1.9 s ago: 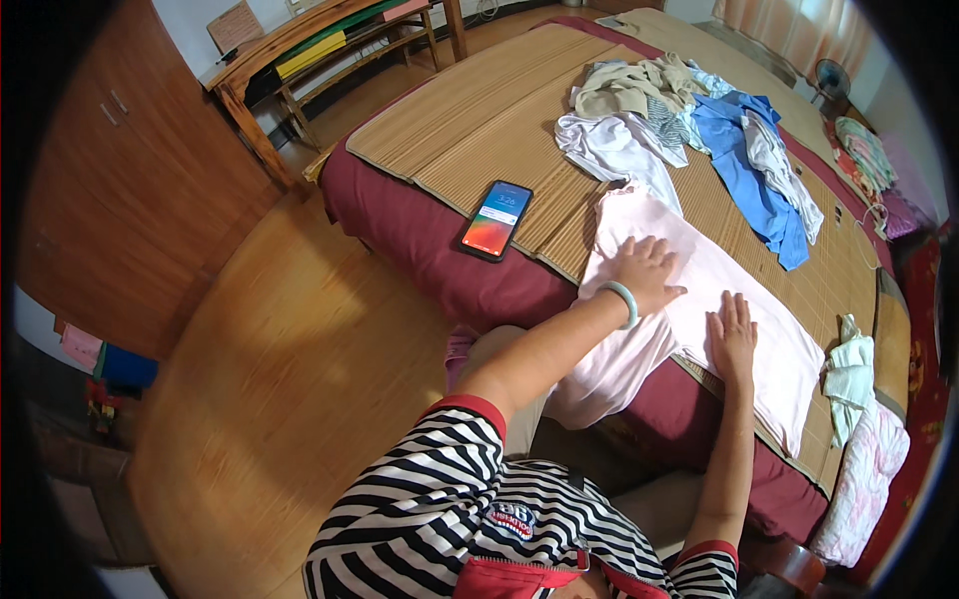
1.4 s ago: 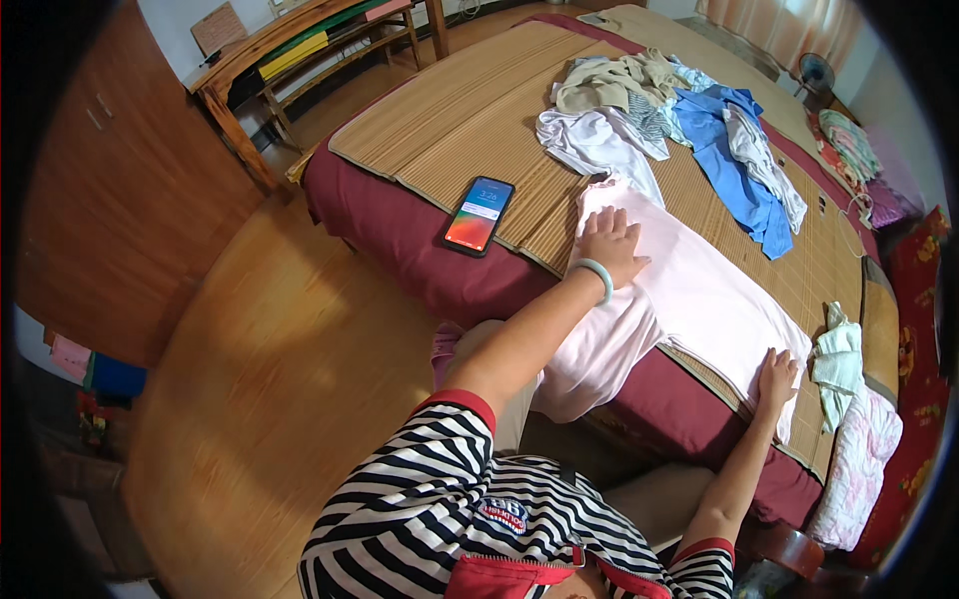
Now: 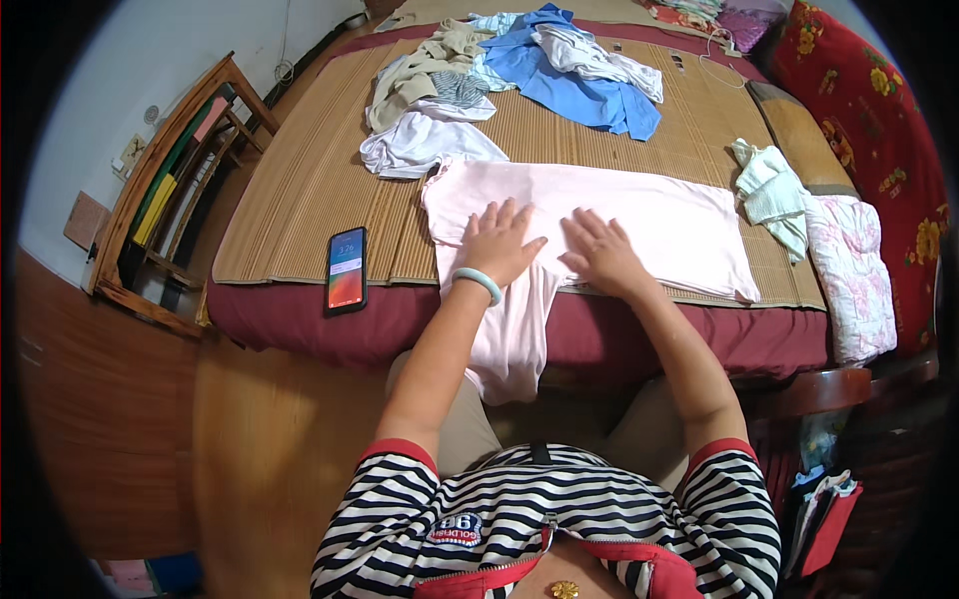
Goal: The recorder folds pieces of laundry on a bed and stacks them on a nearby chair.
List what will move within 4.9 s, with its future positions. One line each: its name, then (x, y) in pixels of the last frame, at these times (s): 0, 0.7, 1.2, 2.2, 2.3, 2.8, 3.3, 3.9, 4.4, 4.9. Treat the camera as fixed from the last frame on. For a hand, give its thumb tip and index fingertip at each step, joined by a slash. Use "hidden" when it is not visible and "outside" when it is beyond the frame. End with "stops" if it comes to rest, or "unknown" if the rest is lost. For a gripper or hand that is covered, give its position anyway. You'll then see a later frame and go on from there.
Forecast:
pale pink long-sleeved shirt: (569, 217) (567, 226) (557, 233) (570, 229) (572, 228) (589, 226) (570, 227) stops
left hand: (540, 241)/(525, 205) (542, 224)/(520, 191) (507, 219)/(484, 192) (486, 218)/(461, 192) (482, 217)/(457, 191) (573, 273)/(564, 232) (482, 220)/(462, 194) (509, 263)/(500, 226) (510, 267)/(511, 239) (429, 193)/(452, 193)
right hand: (564, 260)/(565, 223) (635, 217)/(647, 192) (674, 207)/(695, 193) (645, 239)/(663, 215) (690, 243)/(712, 227) (589, 278)/(602, 243) (699, 263)/(718, 251) (535, 400)/(542, 376) (496, 422)/(498, 416) (570, 125)/(516, 141)

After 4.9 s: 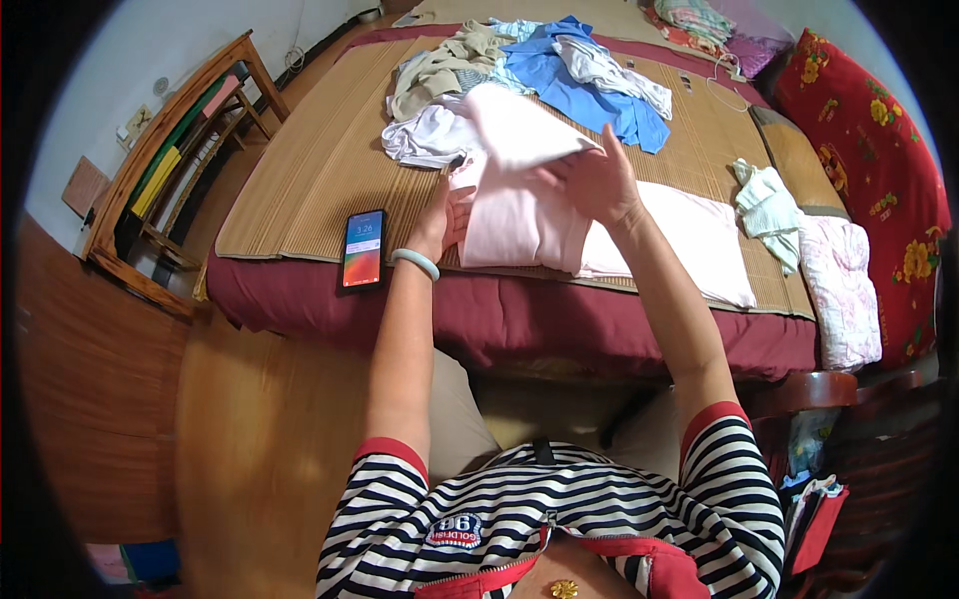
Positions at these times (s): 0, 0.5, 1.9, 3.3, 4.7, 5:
left hand: (454, 181)/(472, 184) (499, 214)/(477, 193) (491, 226)/(480, 210) (531, 200)/(528, 194) (513, 234)/(501, 210) (496, 215)/(486, 204)
right hand: (599, 128)/(546, 139) (586, 200)/(593, 213) (588, 149)/(600, 161) (563, 101)/(559, 80) (531, 193)/(543, 167) (525, 203)/(545, 168)

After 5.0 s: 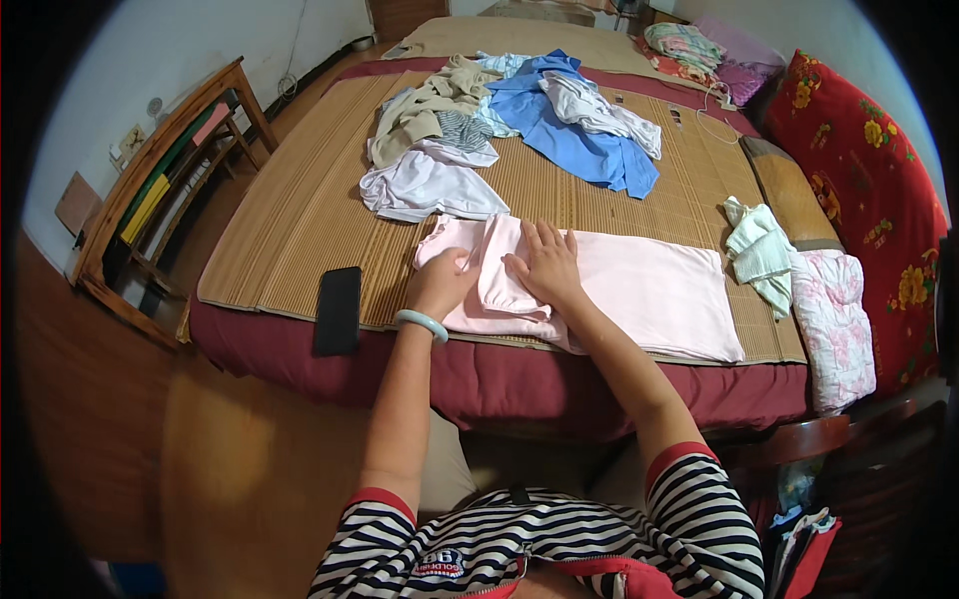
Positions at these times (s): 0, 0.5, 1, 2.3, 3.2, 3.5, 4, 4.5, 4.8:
left hand: (478, 274)/(469, 261) (492, 231)/(509, 217) (495, 217)/(492, 206) (487, 229)/(497, 215) (522, 284)/(503, 239) (523, 282)/(504, 238) (519, 287)/(500, 249) (520, 279)/(506, 241) (511, 276)/(500, 239)
right hand: (509, 259)/(530, 221) (517, 259)/(533, 228) (522, 257)/(537, 229) (523, 256)/(536, 230) (581, 236)/(585, 226) (569, 232)/(574, 231) (558, 238)/(569, 237) (582, 218)/(592, 228) (506, 259)/(523, 228)

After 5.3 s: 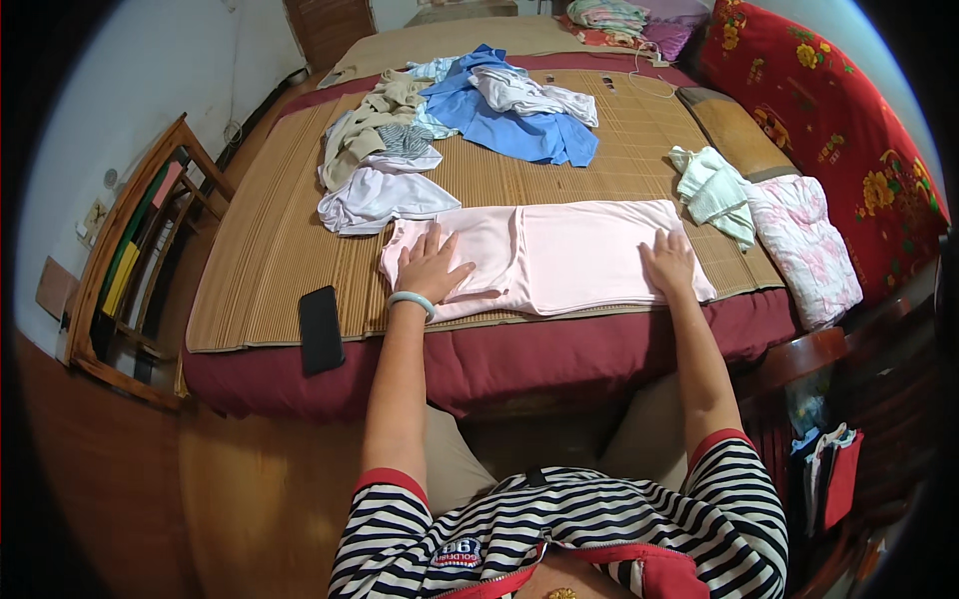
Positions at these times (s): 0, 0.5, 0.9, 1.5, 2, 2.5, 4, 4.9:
left hand: (473, 267)/(455, 233) (397, 247)/(380, 251) (403, 267)/(378, 270) (384, 257)/(369, 260) (411, 233)/(399, 224) (440, 238)/(433, 230) (482, 263)/(459, 225) (456, 286)/(429, 275)
right hand: (640, 247)/(661, 230) (570, 270)/(580, 237) (622, 240)/(641, 222) (561, 268)/(573, 236) unknown

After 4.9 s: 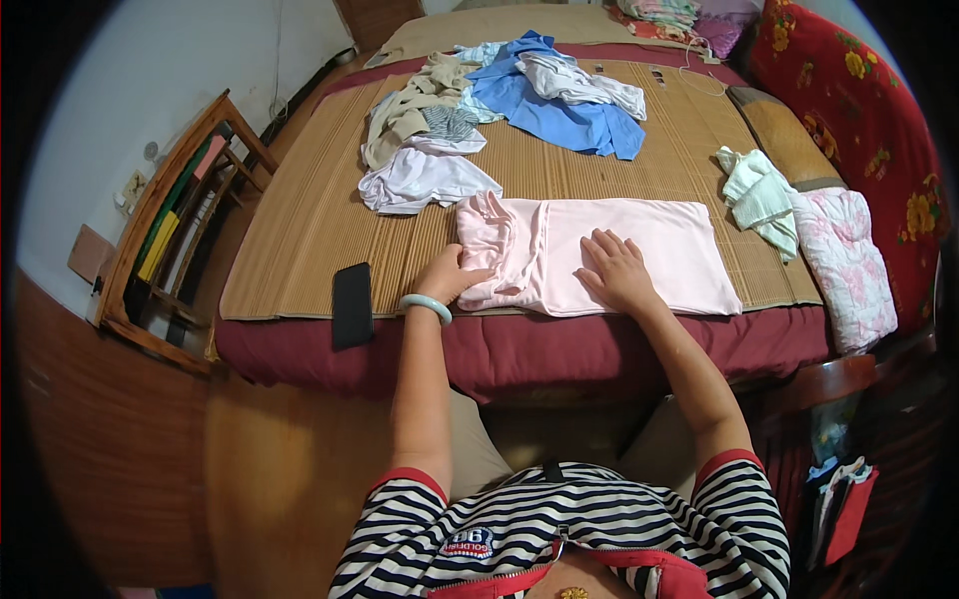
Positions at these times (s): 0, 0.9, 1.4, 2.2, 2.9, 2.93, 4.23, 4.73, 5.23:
left hand: (492, 272)/(468, 257) (487, 270)/(456, 233) (469, 278)/(460, 265) (532, 273)/(501, 229) unknown
right hand: (583, 273)/(591, 239) (481, 167)/(498, 171) (479, 190)/(496, 193) (640, 229)/(658, 208) (615, 275)/(629, 244) (625, 269)/(639, 241) (676, 248)/(699, 233) (603, 280)/(615, 246) (666, 266)/(686, 245)

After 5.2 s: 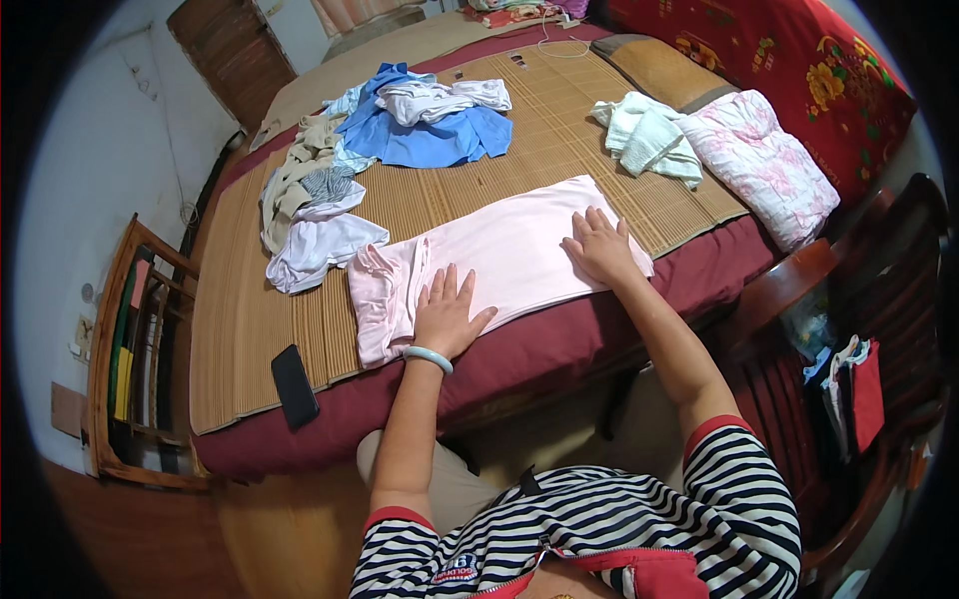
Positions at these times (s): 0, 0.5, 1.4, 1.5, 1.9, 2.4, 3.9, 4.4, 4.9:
right hand: (566, 243)/(580, 214) (515, 250)/(524, 217) (571, 241)/(587, 211) (559, 253)/(576, 222) (534, 268)/(548, 234) (546, 259)/(565, 228) (506, 271)/(507, 244) (585, 236)/(600, 211) (543, 275)/(547, 242)

